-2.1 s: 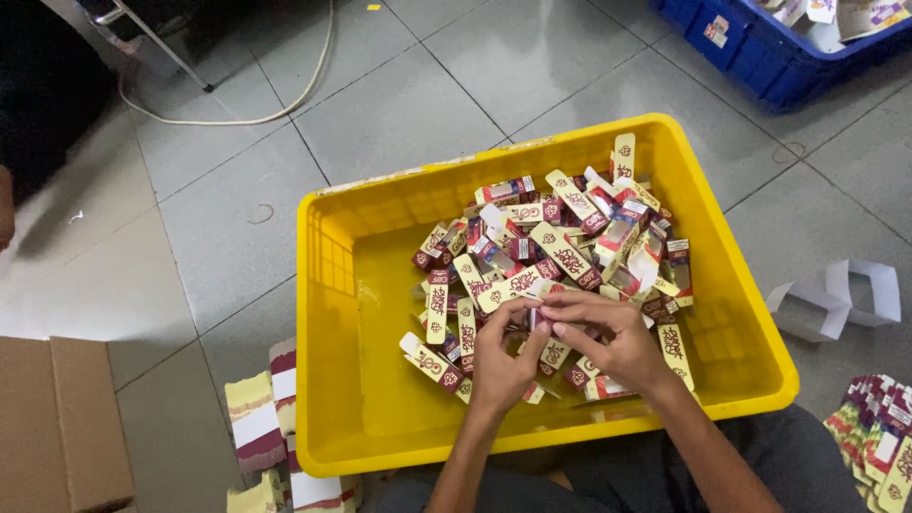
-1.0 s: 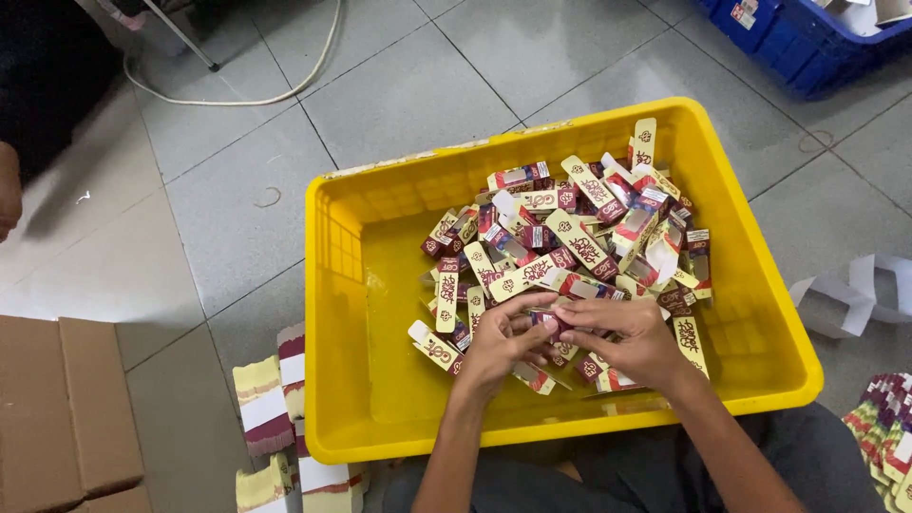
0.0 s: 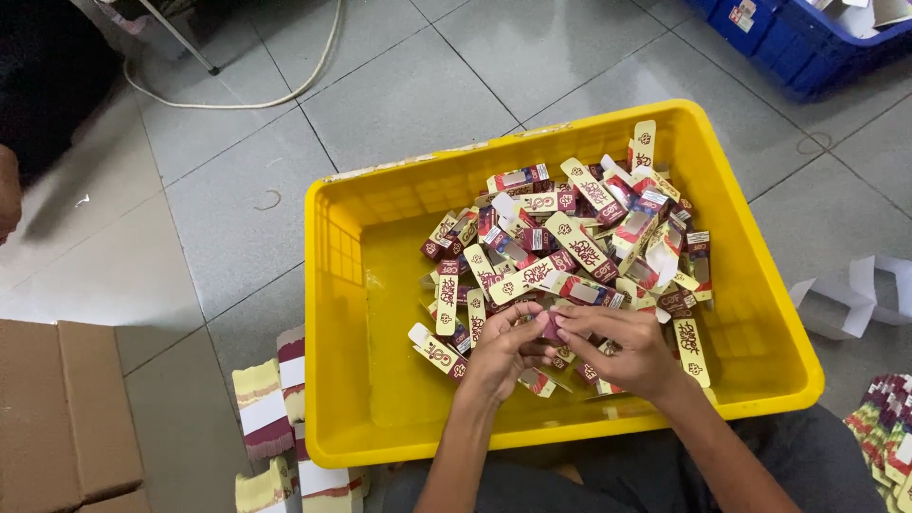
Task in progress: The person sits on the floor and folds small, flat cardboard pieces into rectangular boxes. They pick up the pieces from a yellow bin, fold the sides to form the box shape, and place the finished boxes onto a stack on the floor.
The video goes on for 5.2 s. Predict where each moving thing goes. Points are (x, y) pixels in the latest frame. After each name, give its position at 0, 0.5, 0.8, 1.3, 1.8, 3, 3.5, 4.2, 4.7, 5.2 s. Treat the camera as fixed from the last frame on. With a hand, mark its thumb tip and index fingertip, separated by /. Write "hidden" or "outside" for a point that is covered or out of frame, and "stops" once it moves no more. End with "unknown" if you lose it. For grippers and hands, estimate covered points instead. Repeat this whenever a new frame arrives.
small maroon and cream carton: (550, 326) (553, 326) (554, 329) (549, 327) (551, 321) (554, 327) (553, 327) (550, 323) (547, 312) (549, 308)
right hand: (561, 333)/(557, 330) (569, 326)/(568, 326) (563, 332)/(570, 333) (558, 342)/(556, 333) (554, 336)/(554, 324) (566, 323)/(555, 319) (568, 326)/(562, 322) (562, 328)/(551, 322) (557, 324)/(549, 308) (554, 323)/(549, 311)

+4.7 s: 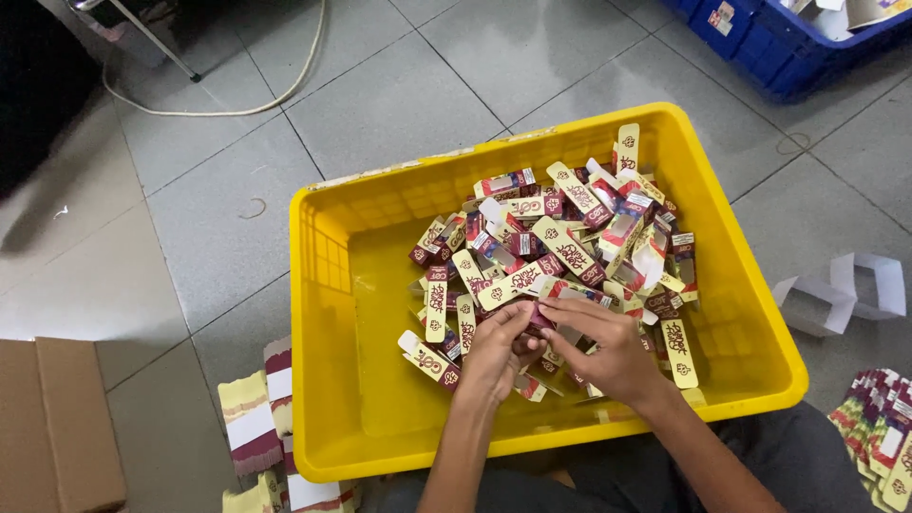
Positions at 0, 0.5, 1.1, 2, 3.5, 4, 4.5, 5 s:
left hand: (527, 306)/(531, 304) (531, 304)/(534, 301) (530, 301)/(536, 295) (525, 305)/(529, 283) (535, 315)/(526, 289) (536, 329)/(523, 304) (533, 336)/(524, 308) (537, 324)/(536, 294)
right hand: (549, 332)/(540, 315) (545, 330)/(540, 318) (547, 327)/(541, 317) (552, 331)/(562, 279) (547, 331)/(539, 318) (551, 338)/(538, 330) (550, 338)/(534, 336) (554, 332)/(540, 329)

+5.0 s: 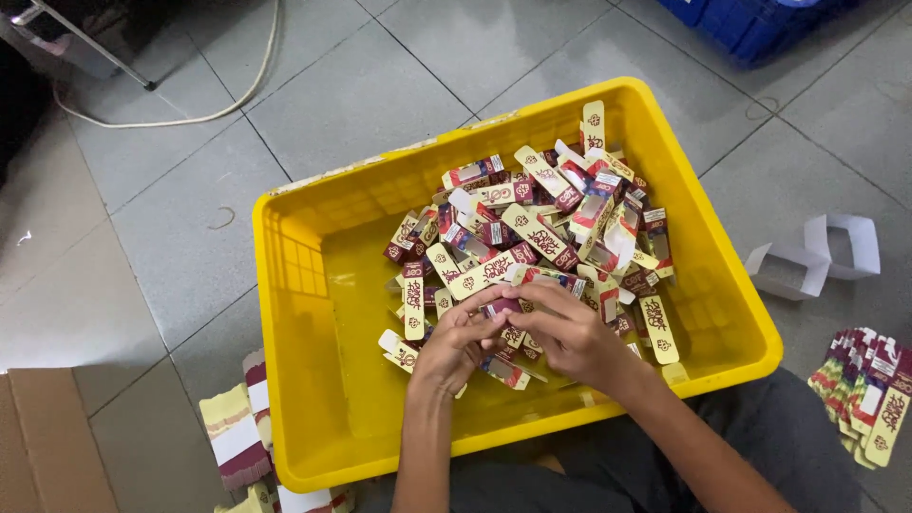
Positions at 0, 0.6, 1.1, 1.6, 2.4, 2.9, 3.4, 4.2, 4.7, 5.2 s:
fanned stack of flat carton blanks: (862, 389) (862, 389) (862, 389) (862, 389) (862, 389) (862, 389) (862, 389) (882, 378) (870, 353) (863, 368)
pile of folded cartons: (530, 251) (530, 251) (530, 251) (530, 251) (533, 266) (500, 281) (493, 281) (460, 302) stops
left hand: (505, 317)/(505, 286) (500, 307)/(495, 278) (503, 312)/(497, 280) (504, 323)/(494, 280) (448, 358)/(432, 341) (421, 404)/(419, 396) (434, 407)/(436, 418) (444, 493)/(477, 509) (412, 489)/(446, 507) (439, 393)/(447, 421)
right hand: (522, 324)/(507, 322) (516, 317)/(507, 307) (514, 335)/(508, 317) (523, 327)/(510, 327) (580, 246)/(624, 197) (455, 321)/(453, 270) (522, 329)/(525, 289) (866, 391)/outside (861, 374)/(902, 383) (834, 373)/(886, 389)

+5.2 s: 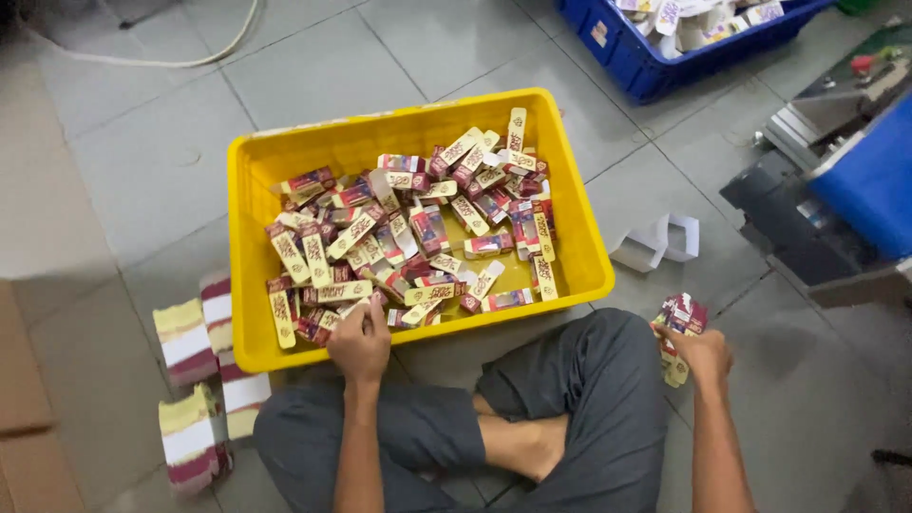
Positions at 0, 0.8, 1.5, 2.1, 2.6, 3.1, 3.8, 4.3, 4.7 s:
fanned stack of flat carton blanks: (678, 332) (695, 313) (659, 334) (665, 346) (671, 343) (664, 327) (611, 299) (610, 324) (618, 314)
left hand: (374, 297)/(377, 322) (399, 313)/(394, 334) (425, 289)/(418, 297) (455, 285)/(452, 284) (466, 282)/(465, 281) (468, 280)/(468, 283) (469, 280)/(468, 281) (470, 281)/(469, 281) (477, 280)/(472, 281)
right hand: (657, 329)/(689, 346) (688, 318)/(700, 322) (640, 337)/(680, 326) (661, 367)/(691, 354) (645, 343)/(688, 356) (644, 331)/(669, 330) (592, 306)/(620, 296) (607, 308)/(617, 304) (617, 307)/(625, 300)

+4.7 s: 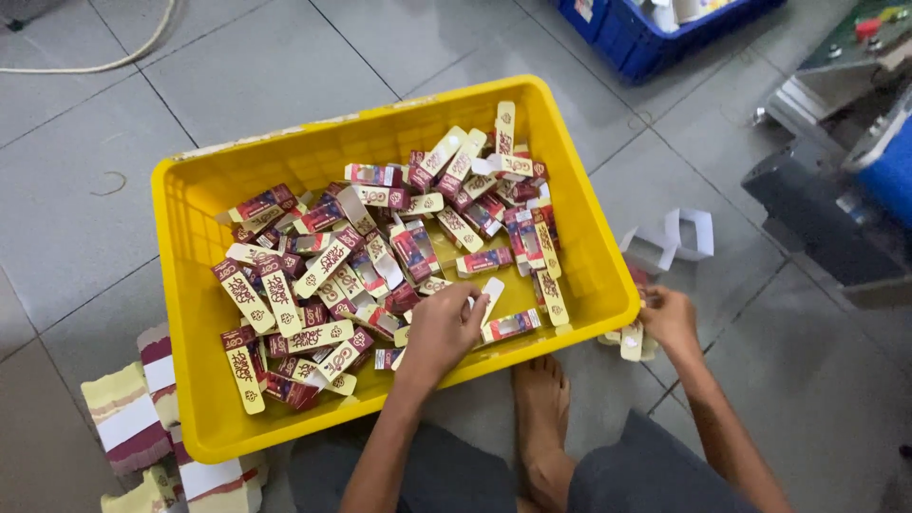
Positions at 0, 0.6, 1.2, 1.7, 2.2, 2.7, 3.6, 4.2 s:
small maroon and cream carton: hidden (526, 292) (462, 290) (456, 289) (456, 279) (466, 283) (475, 289) (470, 303)
left hand: (485, 300)/(478, 300) (485, 262)/(536, 260) (457, 287)/(461, 263) (460, 292)/(455, 279) (447, 271)/(441, 230) (457, 283)/(450, 242) (468, 297)/(467, 248) (466, 310)/(470, 249)
right hand: (634, 307)/(640, 297) (523, 305)/(519, 260) (460, 303)/(475, 251) (473, 303)/(465, 264) (476, 277)/(476, 235) (474, 287)/(469, 240) (482, 297)/(476, 250) (486, 296)/(484, 273)

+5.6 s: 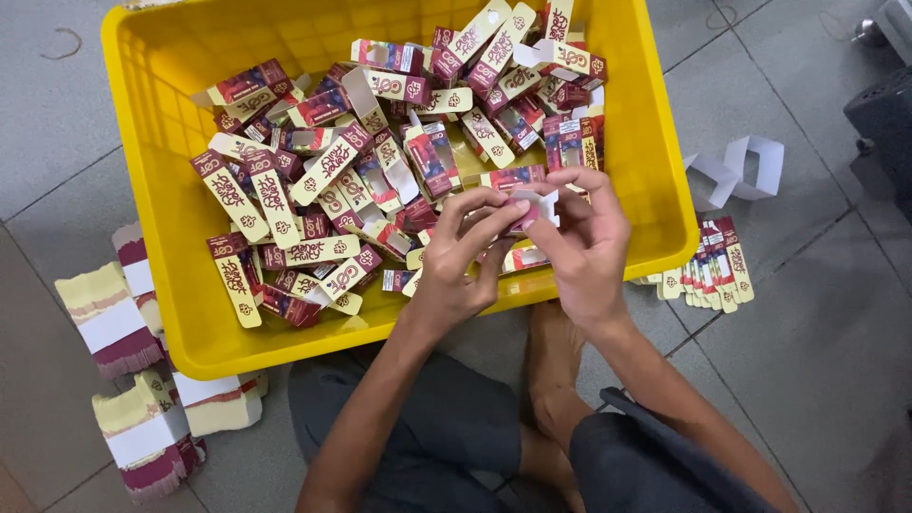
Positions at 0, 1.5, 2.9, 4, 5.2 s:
small maroon and cream carton: (530, 217) (535, 224) (527, 212) (541, 247) (543, 254)
left hand: (513, 234)/(525, 202) (521, 241)/(524, 199) (516, 236)/(515, 182) (531, 268)/(543, 232) (529, 270)/(554, 229)
right hand: (526, 217)/(546, 178) (552, 245)/(556, 187) (565, 216)/(566, 199) (575, 237)/(556, 224) (553, 252)/(558, 234)

